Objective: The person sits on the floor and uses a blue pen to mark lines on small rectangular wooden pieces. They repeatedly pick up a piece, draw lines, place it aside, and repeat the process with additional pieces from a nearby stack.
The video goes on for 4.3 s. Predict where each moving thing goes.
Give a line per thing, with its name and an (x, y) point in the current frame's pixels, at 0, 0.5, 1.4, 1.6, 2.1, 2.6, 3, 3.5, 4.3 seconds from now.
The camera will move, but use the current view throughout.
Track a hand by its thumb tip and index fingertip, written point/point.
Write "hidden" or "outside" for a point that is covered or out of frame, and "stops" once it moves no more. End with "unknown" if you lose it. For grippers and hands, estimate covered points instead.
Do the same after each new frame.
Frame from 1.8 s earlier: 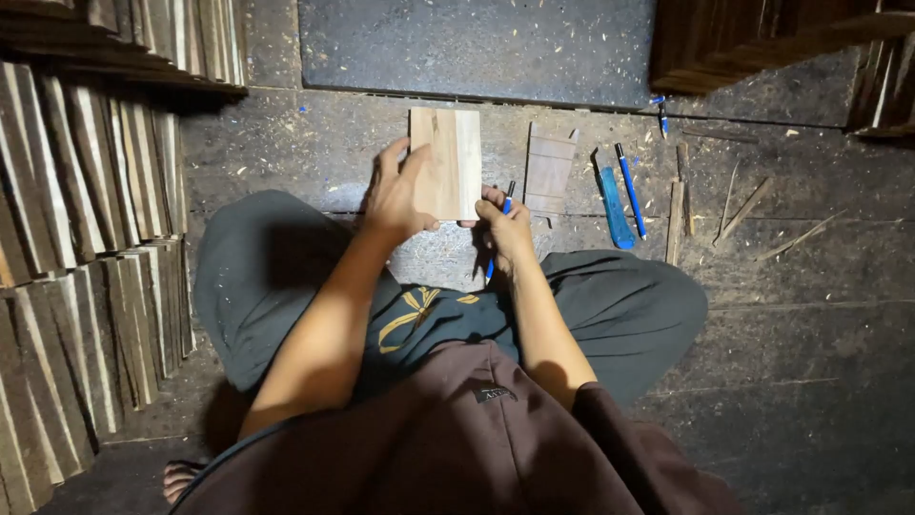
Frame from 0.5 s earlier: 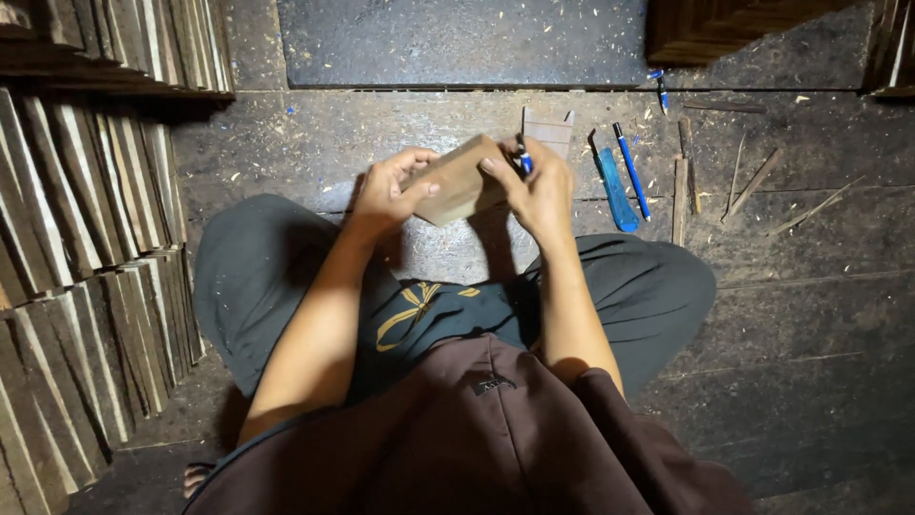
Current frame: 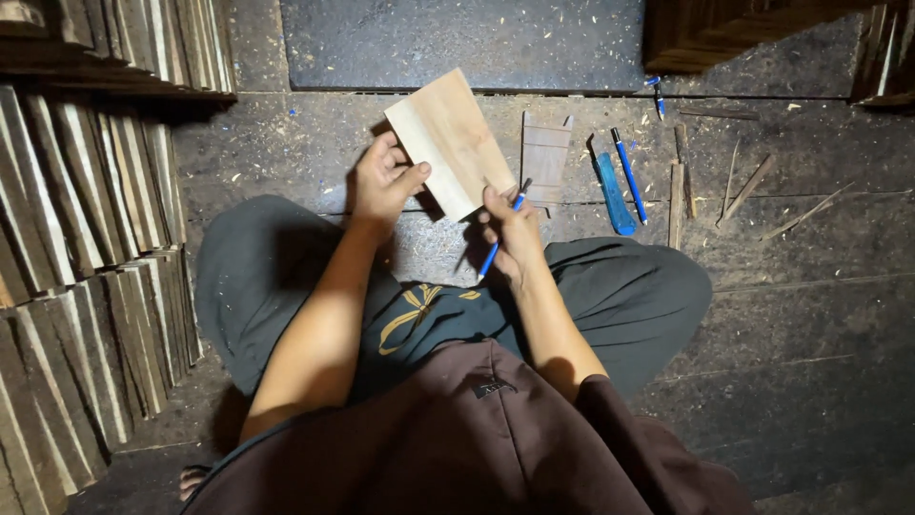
light rectangular wooden piece: (450, 145) (524, 190) (531, 182) (547, 174) (514, 182) (443, 155) (435, 144) (445, 137) (445, 159)
blue pen: (503, 229) (523, 201) (535, 180) (548, 176) (529, 186) (493, 206) (491, 205) (497, 201) (556, 185)
left hand: (428, 165)/(409, 138) (441, 179)/(450, 196) (442, 181)/(437, 200) (443, 187)/(439, 205) (440, 182)/(440, 196) (412, 163)/(403, 127) (426, 184)/(412, 138) (445, 211)/(455, 183) (440, 207)/(440, 160)
right hand: (484, 184)/(492, 193) (500, 179)/(522, 153) (500, 163)/(529, 141) (513, 153)/(535, 138) (499, 166)/(515, 150) (459, 202)/(471, 201) (461, 208)/(472, 190) (471, 198)/(479, 183) (521, 193)/(562, 174)

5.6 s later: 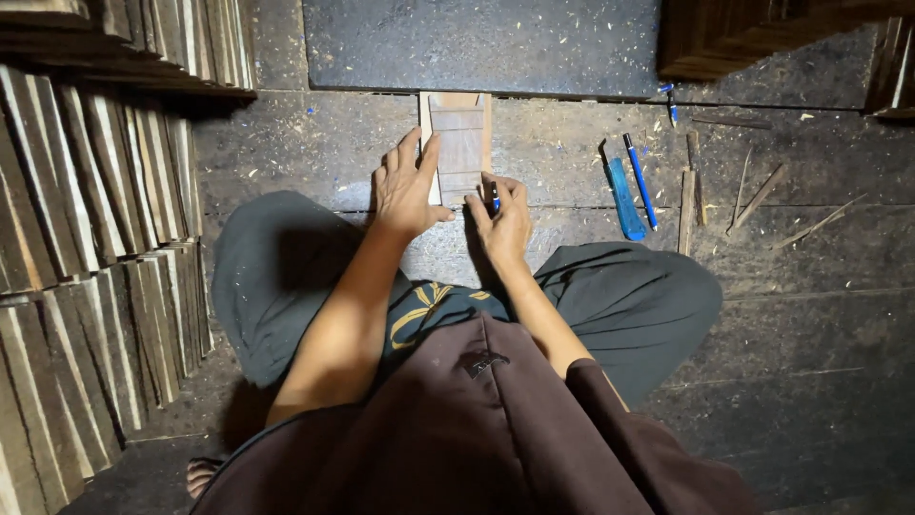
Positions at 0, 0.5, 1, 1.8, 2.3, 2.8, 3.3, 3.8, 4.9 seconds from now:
thin notched wooden template: (459, 150) (458, 149) (467, 148) (494, 148) stops
blue pen: (496, 202) (492, 199) (500, 200) (526, 197) (526, 198) (527, 195) (592, 201) (559, 178) (550, 165)
left hand: (449, 221)/(437, 136) (435, 218)/(435, 137) (441, 212)/(446, 141) (472, 212)/(475, 143) (483, 207)/(476, 142) (479, 182)/(470, 134) (492, 200)/(493, 161) (492, 193)/(492, 159) (498, 181)/(492, 161)
right hand: (469, 199)/(484, 176) (466, 196)/(481, 173) (476, 196)/(488, 176) (502, 194)/(516, 173) (500, 193)/(515, 173) (500, 195)/(513, 178) (615, 176)/(585, 187) (551, 170)/(555, 163) (526, 147)/(529, 155)

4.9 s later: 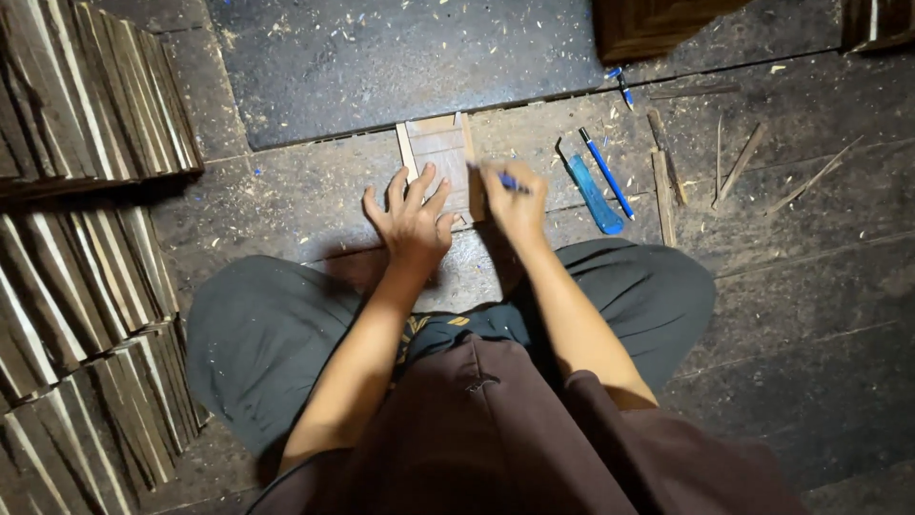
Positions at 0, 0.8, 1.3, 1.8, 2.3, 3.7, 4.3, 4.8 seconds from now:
blue pen: (505, 180) (500, 173) (513, 234) (457, 253) (416, 184) (413, 168) (415, 174) hidden
left hand: (454, 207)/(447, 187) (456, 209)/(446, 187) (455, 213)/(448, 186) (430, 170)/(438, 179) (431, 168)/(426, 86) (411, 150)/(435, 44) (410, 150)/(434, 49) (402, 144)/(436, 51)
right hand: (477, 168)/(481, 175) (481, 164)/(484, 177) (490, 226)/(493, 234) (446, 249)/(438, 241) (414, 207)/(409, 199) (417, 195)/(409, 193) (418, 186)/(413, 191) (422, 185)/(417, 190)

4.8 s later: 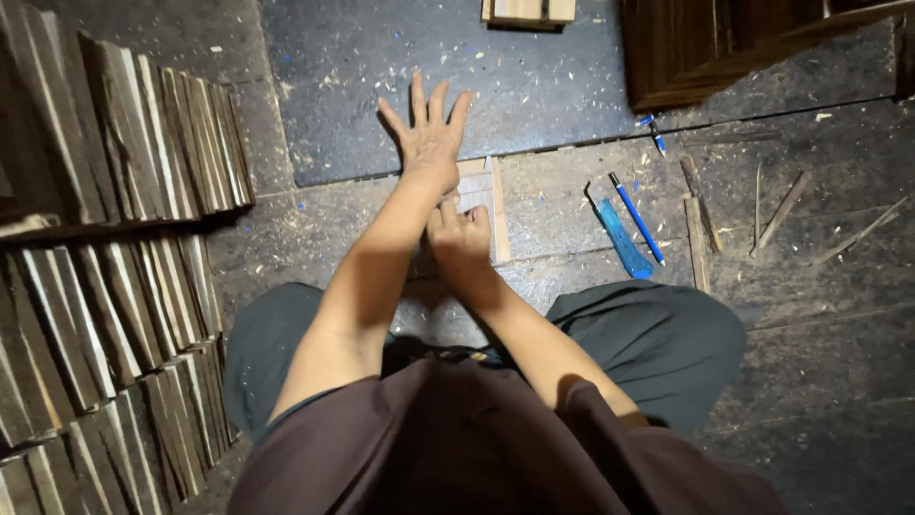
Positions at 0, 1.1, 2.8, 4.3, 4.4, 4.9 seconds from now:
blue pen: hidden (487, 176) (492, 130) (489, 293) (489, 302) (486, 286)
left hand: (432, 177)/(467, 92) (469, 248)/(461, 203) (445, 249)/(455, 210) (459, 237)/(462, 203) stops
right hand: (448, 217)/(443, 222) (468, 169)/(473, 163) (476, 145)/(483, 150) (475, 285)/(473, 286) (471, 294)/(468, 293) (482, 284)/(476, 282)

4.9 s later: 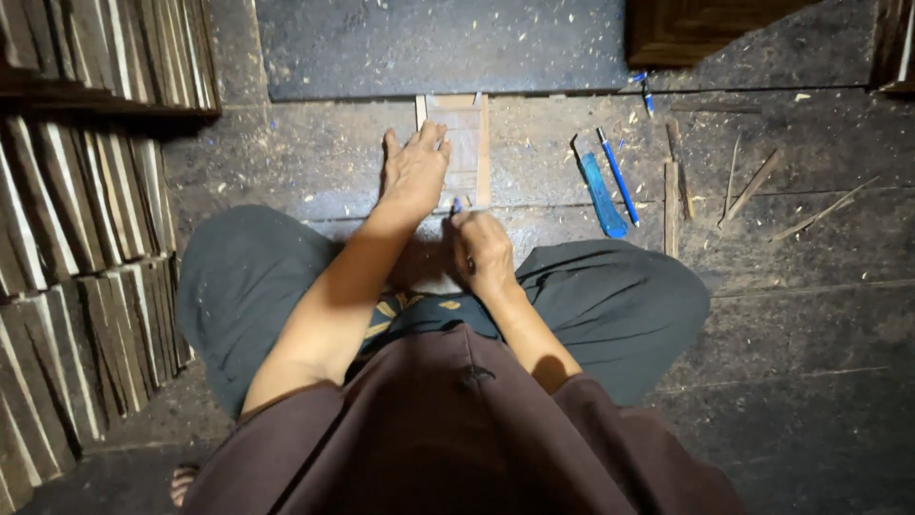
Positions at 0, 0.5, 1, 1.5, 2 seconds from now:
blue pen: (463, 232) (471, 238) (447, 172) (424, 112) hidden
left hand: (437, 186)/(446, 149) (437, 169)/(446, 147) (454, 162)/(455, 159) (482, 147)/(473, 142) (467, 155)/(445, 125)
right hand: (460, 229)/(454, 226) (460, 228)/(456, 228) (438, 251)/(441, 252) (426, 252)/(436, 244) (479, 255)/(480, 256)

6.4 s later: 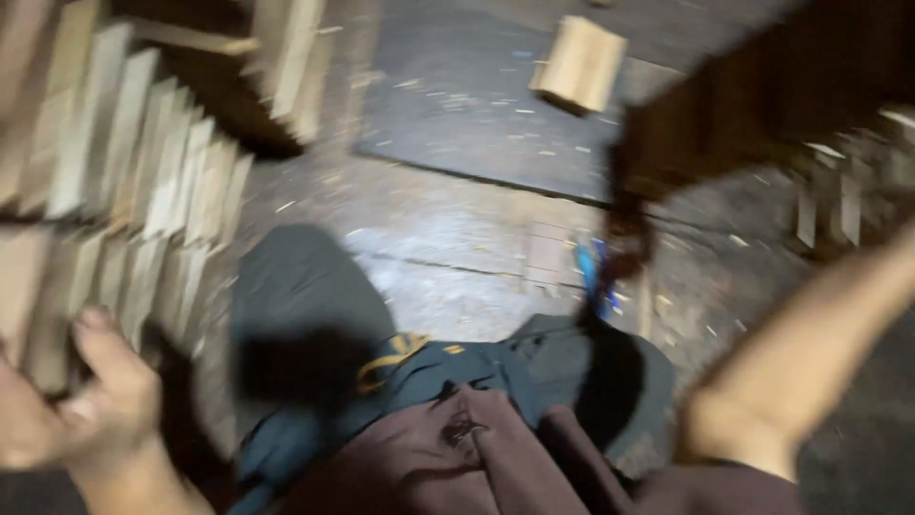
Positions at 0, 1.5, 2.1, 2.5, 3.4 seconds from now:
thin notched wooden template: (552, 253) (552, 253) (567, 246) (575, 240) (515, 220)
blue pen: hidden (535, 305) (571, 303) (569, 279) (535, 269)
rectangular wooden piece with dark streak: hidden (502, 232) (494, 231) (511, 215) (511, 214)
left hand: (103, 301)/(11, 314) (494, 240)/(486, 213) (478, 286)/(483, 220) (488, 263)/(489, 210) (486, 269)/(490, 211)
right hand: outside (498, 280)/(505, 256) (533, 270)/(576, 257) (544, 263)/(582, 257) (512, 267)/(533, 251)

